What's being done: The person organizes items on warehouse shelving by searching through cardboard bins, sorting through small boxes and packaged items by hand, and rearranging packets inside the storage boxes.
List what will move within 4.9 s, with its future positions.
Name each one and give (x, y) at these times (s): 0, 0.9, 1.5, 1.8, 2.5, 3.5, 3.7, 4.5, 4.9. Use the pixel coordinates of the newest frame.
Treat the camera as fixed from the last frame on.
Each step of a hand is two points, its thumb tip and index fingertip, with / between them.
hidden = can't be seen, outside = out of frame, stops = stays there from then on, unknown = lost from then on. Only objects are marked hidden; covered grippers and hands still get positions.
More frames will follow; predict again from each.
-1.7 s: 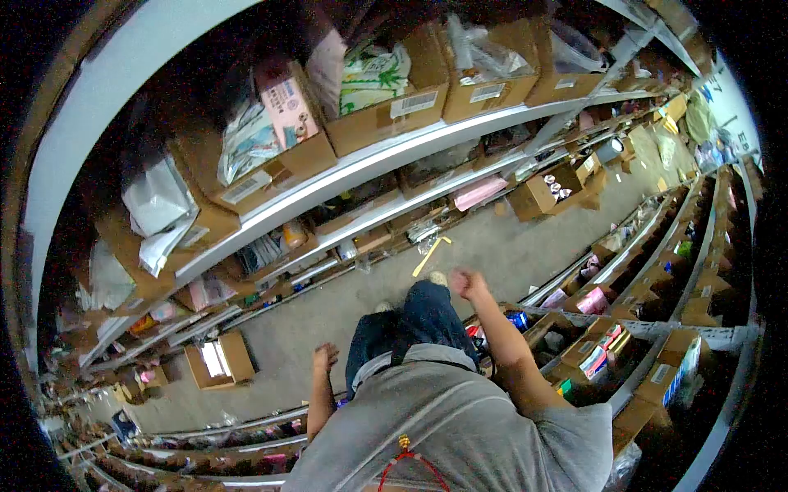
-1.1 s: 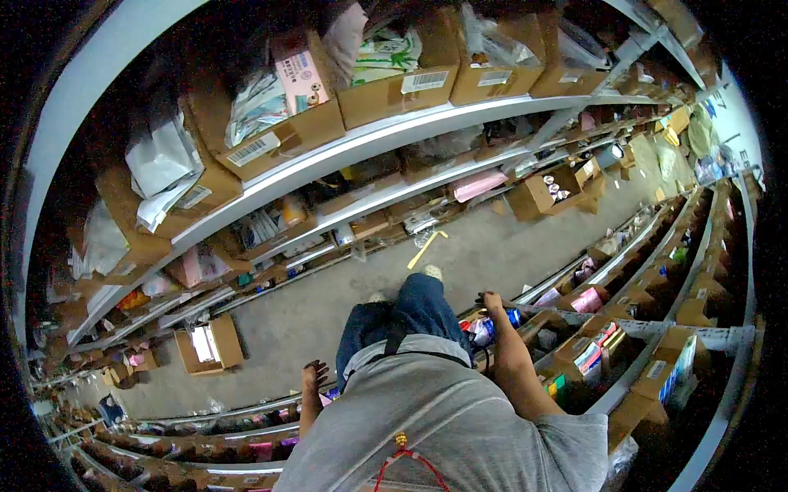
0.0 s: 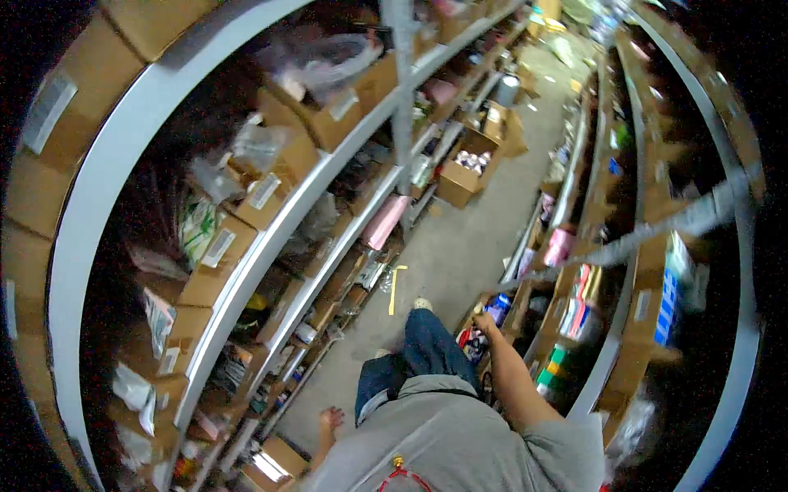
left hand: (332, 408)/(336, 407) (353, 452)/(356, 451) (358, 440)/(360, 438) (335, 441)/(335, 439) (283, 391)/(280, 384) (114, 382)/(103, 361) (113, 380)/(105, 360) (164, 338)/(161, 326) (170, 340)/(166, 329)
right hand: (474, 317)/(473, 322) (403, 306)/(405, 303) (219, 335)/(211, 330) (171, 207)/(169, 188) (155, 197)/(161, 184) (208, 259)/(202, 245) (220, 254)/(219, 238) (181, 232)/(187, 221) (154, 194)/(157, 172)

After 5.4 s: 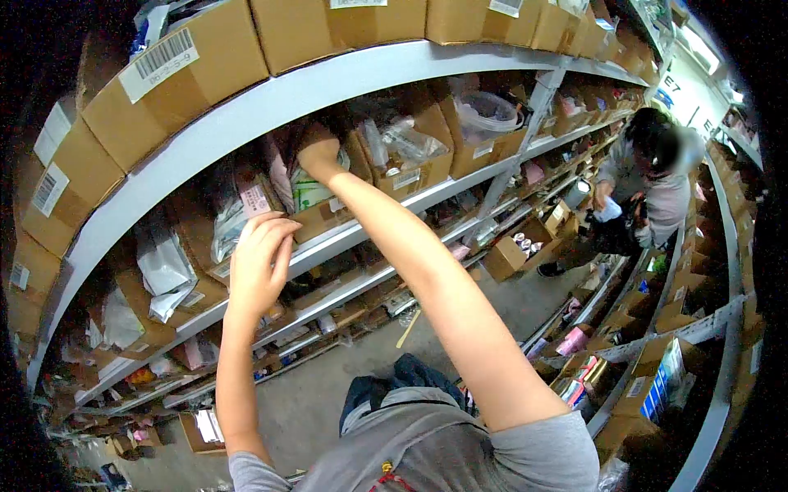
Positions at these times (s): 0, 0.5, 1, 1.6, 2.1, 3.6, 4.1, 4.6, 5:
left hand: (288, 238)/(291, 226) (326, 186)/(330, 172) (300, 142)/(293, 129) (297, 145)/(289, 128) (304, 145)/(305, 128) (299, 135)/(290, 123) (305, 132)/(294, 122) (293, 125)/(290, 111) (287, 118)/(281, 104)
right hand: (298, 135)/(307, 131) (284, 121)/(279, 89) (289, 123)/(293, 94) (292, 147)/(297, 132) (293, 108)/(295, 100) (308, 126)/(309, 120) (308, 113)/(309, 107) (321, 83)/(320, 77) (322, 83)/(320, 77)

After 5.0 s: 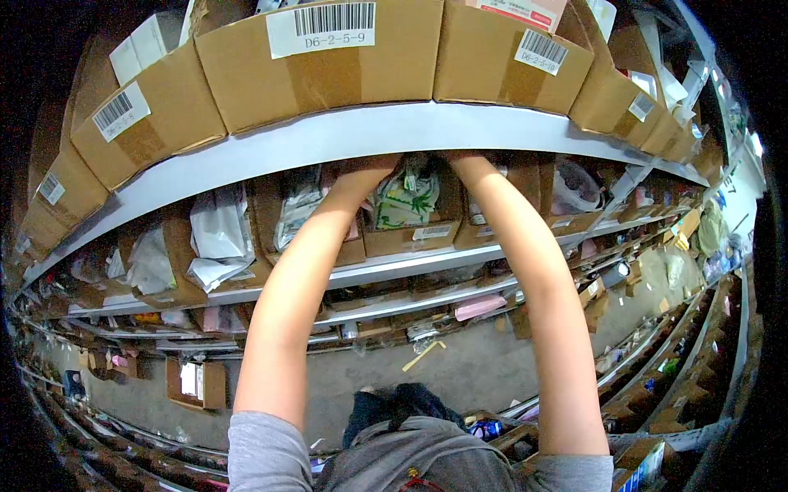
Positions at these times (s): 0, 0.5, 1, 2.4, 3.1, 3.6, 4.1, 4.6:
green and white aloe packet: (405, 202) (405, 202) (405, 202) (405, 202) (405, 202) (392, 205) (439, 196) (409, 185)
right hand: (437, 106)/(434, 98) (432, 109)/(429, 102) (424, 118)/(421, 112) (400, 194)/(418, 186) (406, 171)/(418, 180) (406, 174)/(411, 182) (419, 146)/(424, 132) (397, 128)/(399, 103)

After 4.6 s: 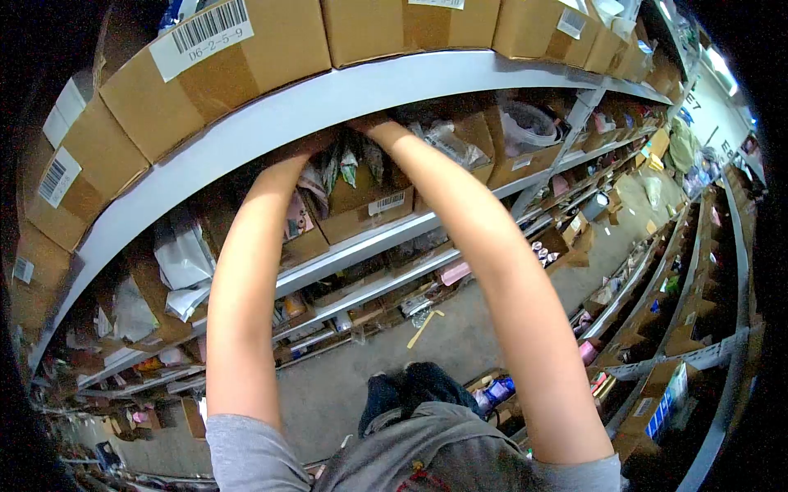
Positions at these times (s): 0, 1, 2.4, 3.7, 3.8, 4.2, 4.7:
green and white aloe packet: (350, 162) (345, 185) (371, 177) (376, 172) (371, 171) (362, 165) (367, 165)
left hand: (331, 111)/(322, 93) (344, 140)/(326, 99) (354, 160)/(356, 141) (342, 185)/(344, 181) stops
right hand: (327, 110)/(324, 86) (355, 153)/(357, 153) (373, 128)/(379, 122) (411, 174)/(419, 176) (406, 167)/(415, 171) (376, 175)/(386, 176) (393, 166)/(409, 158)

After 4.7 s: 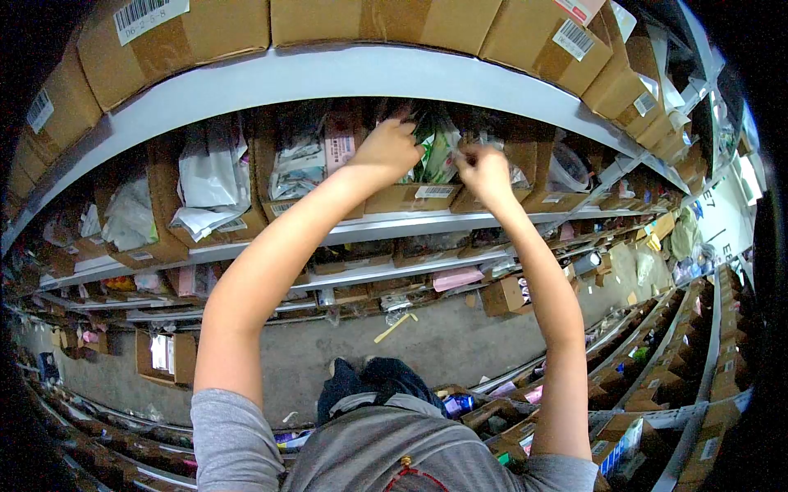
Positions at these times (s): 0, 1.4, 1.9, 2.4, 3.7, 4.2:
green and white aloe packet: (441, 150) (474, 213) (487, 162) (436, 154) stops
long pink printed box: (339, 141) (339, 141) (339, 141) (339, 141) (340, 160) (331, 152)
pale pink flat packets: hidden (407, 119) (396, 115) (395, 113) (399, 137) (399, 137)
left hand: (407, 158)/(410, 152) (407, 160)/(416, 152) (402, 162)/(398, 161) (403, 163)/(402, 158) (351, 163)/(327, 159) (325, 138)/(320, 155)
right hand: (456, 160)/(469, 159) (521, 248)/(512, 241) (524, 170)/(517, 159) (446, 139)/(447, 137) (427, 176)/(437, 174) (379, 213)/(385, 215)

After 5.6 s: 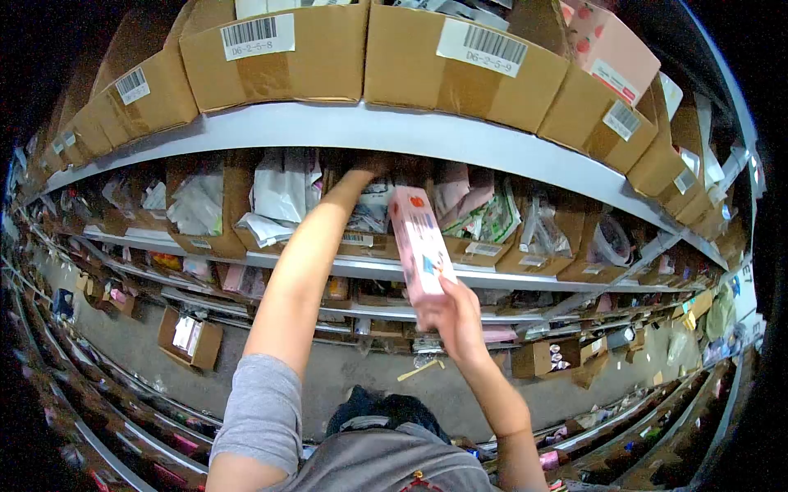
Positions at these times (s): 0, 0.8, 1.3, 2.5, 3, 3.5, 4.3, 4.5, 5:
long pink printed box: (421, 246) (462, 296) (459, 287) (448, 287) (454, 292) (447, 295) (461, 297) (451, 297) (442, 296)
bunch of white and blue packets: (372, 207) (379, 210) (383, 206) (381, 195) (376, 199) (390, 223) (392, 209) (400, 211) (394, 202)
left hand: (393, 150)/(393, 145) (391, 185)/(392, 184) (385, 170)/(386, 168) (362, 163)/(362, 147) (387, 214)/(395, 210) (409, 194)/(407, 177) (377, 160)/(375, 140) (357, 144)/(352, 129) (355, 163)/(350, 144)
right hand: (451, 280)/(430, 280) (495, 343)/(470, 331) (485, 336)/(463, 324) (480, 326)/(454, 323) (488, 331)/(461, 327) (483, 334)/(456, 330) (487, 338)/(462, 332) (480, 336)/(453, 332) (473, 335)/(448, 331)

